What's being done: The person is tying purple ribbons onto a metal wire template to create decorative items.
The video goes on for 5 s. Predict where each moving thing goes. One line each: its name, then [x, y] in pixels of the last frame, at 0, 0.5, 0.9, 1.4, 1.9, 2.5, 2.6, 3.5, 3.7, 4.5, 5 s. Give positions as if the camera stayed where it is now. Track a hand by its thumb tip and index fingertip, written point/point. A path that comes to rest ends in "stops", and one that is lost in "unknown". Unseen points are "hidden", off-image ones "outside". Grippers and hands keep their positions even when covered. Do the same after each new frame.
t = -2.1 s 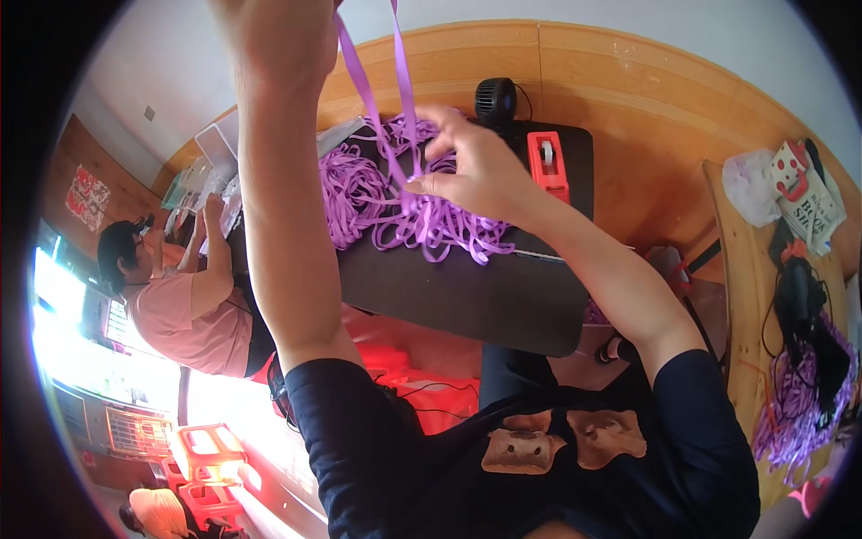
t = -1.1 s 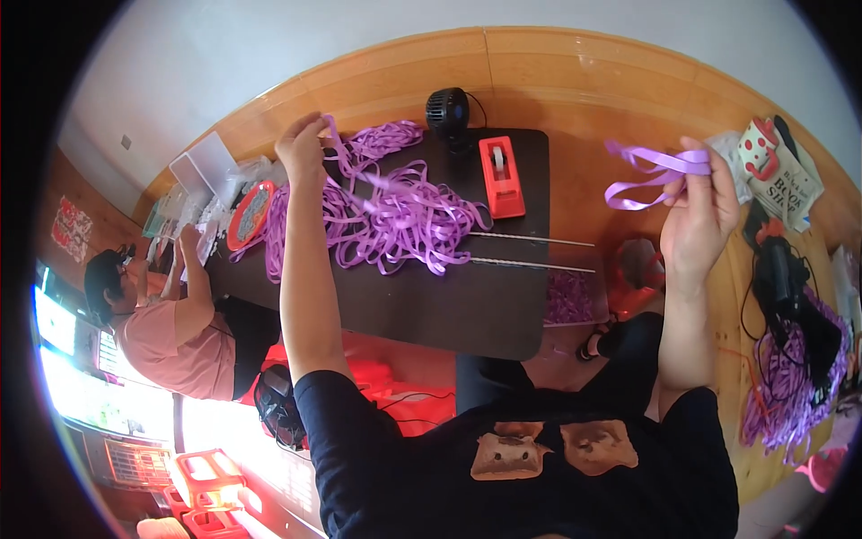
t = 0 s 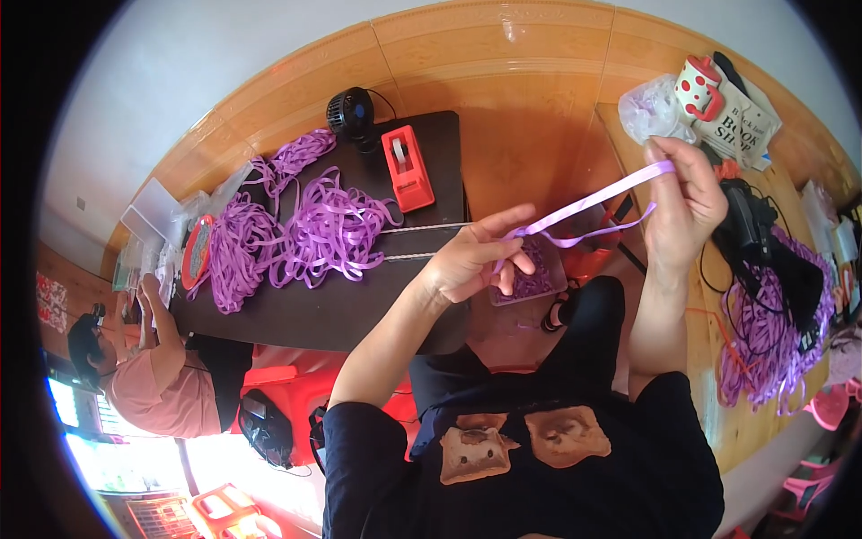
purple ribbon loop: [593, 202] [597, 240] [575, 253] [530, 283] [535, 281] [538, 272] [539, 273] [525, 281] [527, 288] [540, 288] [521, 243]
left hand: [516, 240]/[534, 220] [575, 292]/[595, 268] [553, 302]/[569, 293] [546, 296]/[537, 252] [527, 293]/[527, 276] [533, 282]/[531, 269] [533, 283]/[530, 270] [520, 293]/[525, 285] [522, 293]/[522, 285] [534, 313]/[540, 308] [527, 267]/[533, 264]
right hand: [654, 149]/[658, 138] [596, 163]/[602, 154] [601, 180]/[606, 162] [562, 285]/[550, 278] [564, 273]/[555, 268] [566, 269]/[565, 264] [567, 266]/[566, 260] [538, 286]/[536, 277] [539, 283]/[536, 275] [558, 270]/[549, 263] [524, 209]/[518, 205]

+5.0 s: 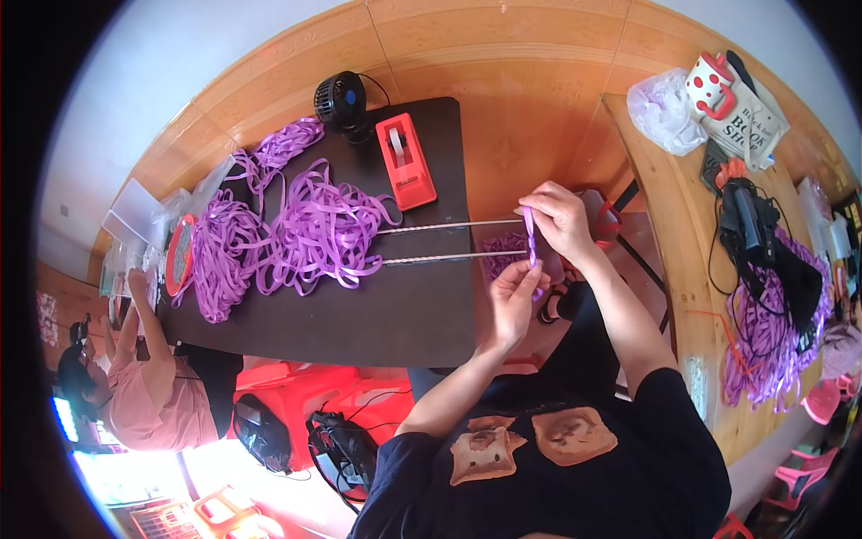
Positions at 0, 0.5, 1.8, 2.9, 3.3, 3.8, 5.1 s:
purple ribbon loop: [531, 243] [503, 245] [498, 289] [511, 306] [515, 305] [532, 291] [544, 327]
left hand: [537, 268]/[543, 266] [506, 268]/[511, 263] [508, 362]/[506, 354] [510, 302]/[519, 291] [504, 252]/[514, 244] [533, 248]/[540, 246] [538, 317]/[540, 312]
right hand: [534, 207]/[528, 203] [490, 235]/[487, 228] [504, 371]/[499, 367] [513, 399]/[508, 396] [521, 395]/[518, 393] [551, 333]/[549, 322] [550, 313]/[548, 312]

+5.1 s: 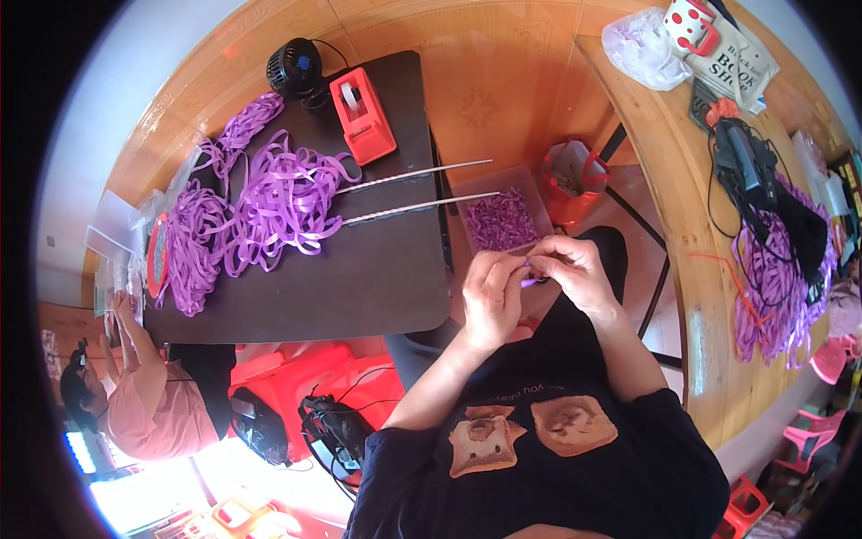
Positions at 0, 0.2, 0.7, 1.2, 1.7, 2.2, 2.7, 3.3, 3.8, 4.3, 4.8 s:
purple ribbon loop: [528, 279] [527, 289] [528, 288] [522, 271] [497, 182] [475, 192] [478, 240] [478, 256] [482, 262] [494, 260] [480, 250]
left hand: [520, 268]/[521, 262] [521, 273]/[521, 266] [516, 279]/[523, 278] [517, 286]/[525, 280] [501, 207]/[503, 197] [484, 219]/[487, 210] [487, 316]/[494, 308] [479, 320]/[480, 310] [491, 307]/[493, 300] [489, 254]/[500, 244] [478, 270]/[496, 268]
right hand: [534, 262]/[532, 261] [534, 268]/[535, 269] [536, 292]/[531, 266] [542, 252]/[535, 245] [503, 155]/[493, 148] [466, 189]/[458, 181] [484, 289]/[481, 291] [490, 348]/[487, 349] [494, 355]/[491, 353] [505, 360]/[497, 356] [522, 264]/[519, 247]

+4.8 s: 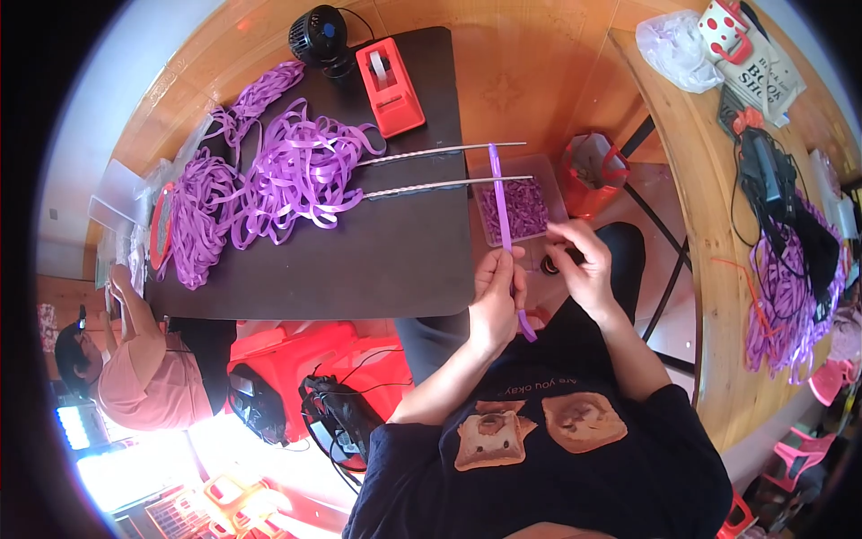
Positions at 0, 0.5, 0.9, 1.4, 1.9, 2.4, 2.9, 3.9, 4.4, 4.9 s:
purple ribbon loop: [505, 236] [504, 229] [520, 228] [497, 113] [510, 178] [502, 182] [502, 200] [500, 205] [504, 204] [498, 158]
left hand: [501, 256]/[520, 255] [502, 270]/[521, 273] [500, 281]/[525, 272] [513, 223]/[525, 212] [502, 179]/[492, 159] [506, 208]/[518, 206] [506, 227]/[517, 223] [504, 264]/[513, 258] [507, 282]/[514, 272] [523, 244]/[520, 223]
right hand: [546, 254]/[545, 235] [513, 241]/[502, 231] [520, 202]/[512, 189] [490, 94]/[486, 108] [491, 151]/[489, 162] [520, 239]/[512, 240] [510, 271]/[513, 246] [529, 257]/[520, 234] [514, 248]/[507, 239] [502, 134]/[502, 135]

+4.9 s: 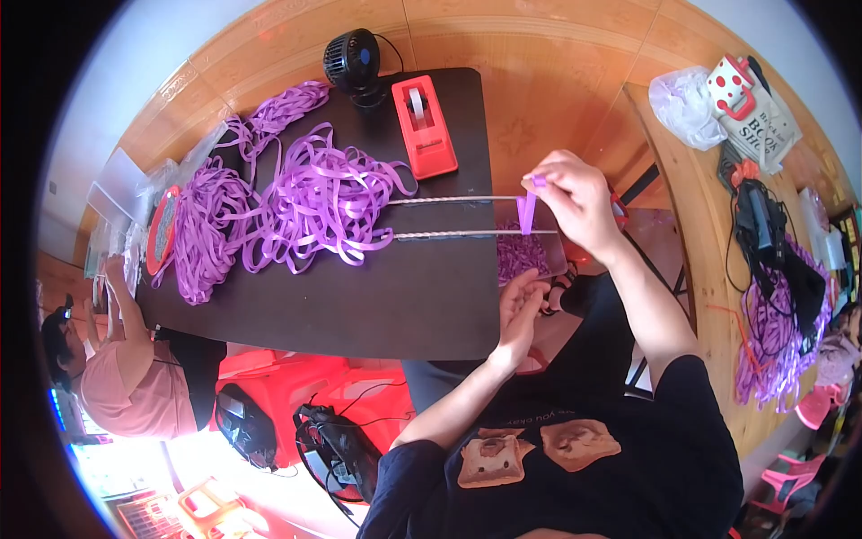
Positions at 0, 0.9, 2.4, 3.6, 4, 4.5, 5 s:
left hand: [537, 292]/[535, 271] [512, 222]/[511, 208] [486, 220]/[527, 228] [499, 223]/[539, 219] [498, 224]/[541, 223] [493, 224]/[533, 229] [493, 226]/[525, 232]
right hand: [533, 190]/[533, 190] [520, 226]/[510, 219] [560, 241]/[551, 246] [435, 152]/[437, 161] [447, 164]/[453, 171] [533, 208]/[537, 216] [525, 215]/[536, 217]

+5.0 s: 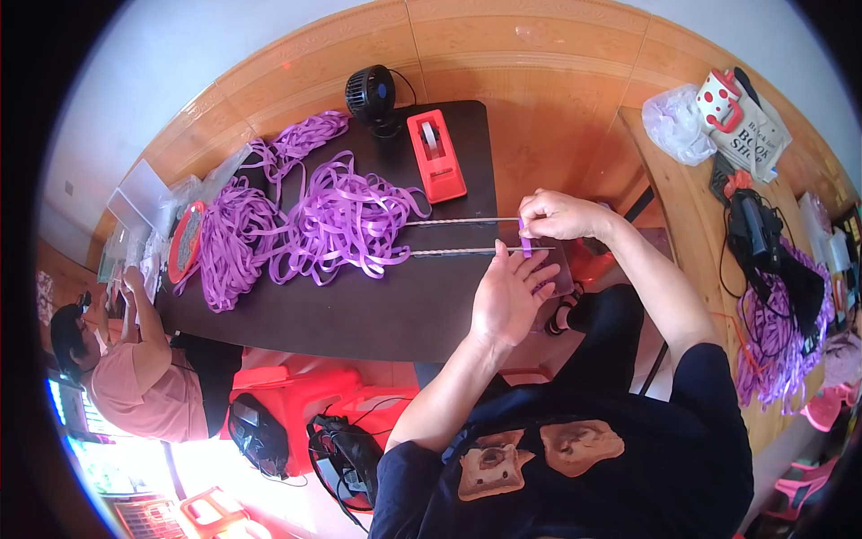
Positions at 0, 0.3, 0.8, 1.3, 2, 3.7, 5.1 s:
right hand: [527, 234]/[537, 237] [526, 236]/[542, 234] [519, 239]/[539, 238] [516, 240]/[536, 236] [548, 229]/[544, 236] [558, 233]/[549, 234] [515, 242]/[504, 234]

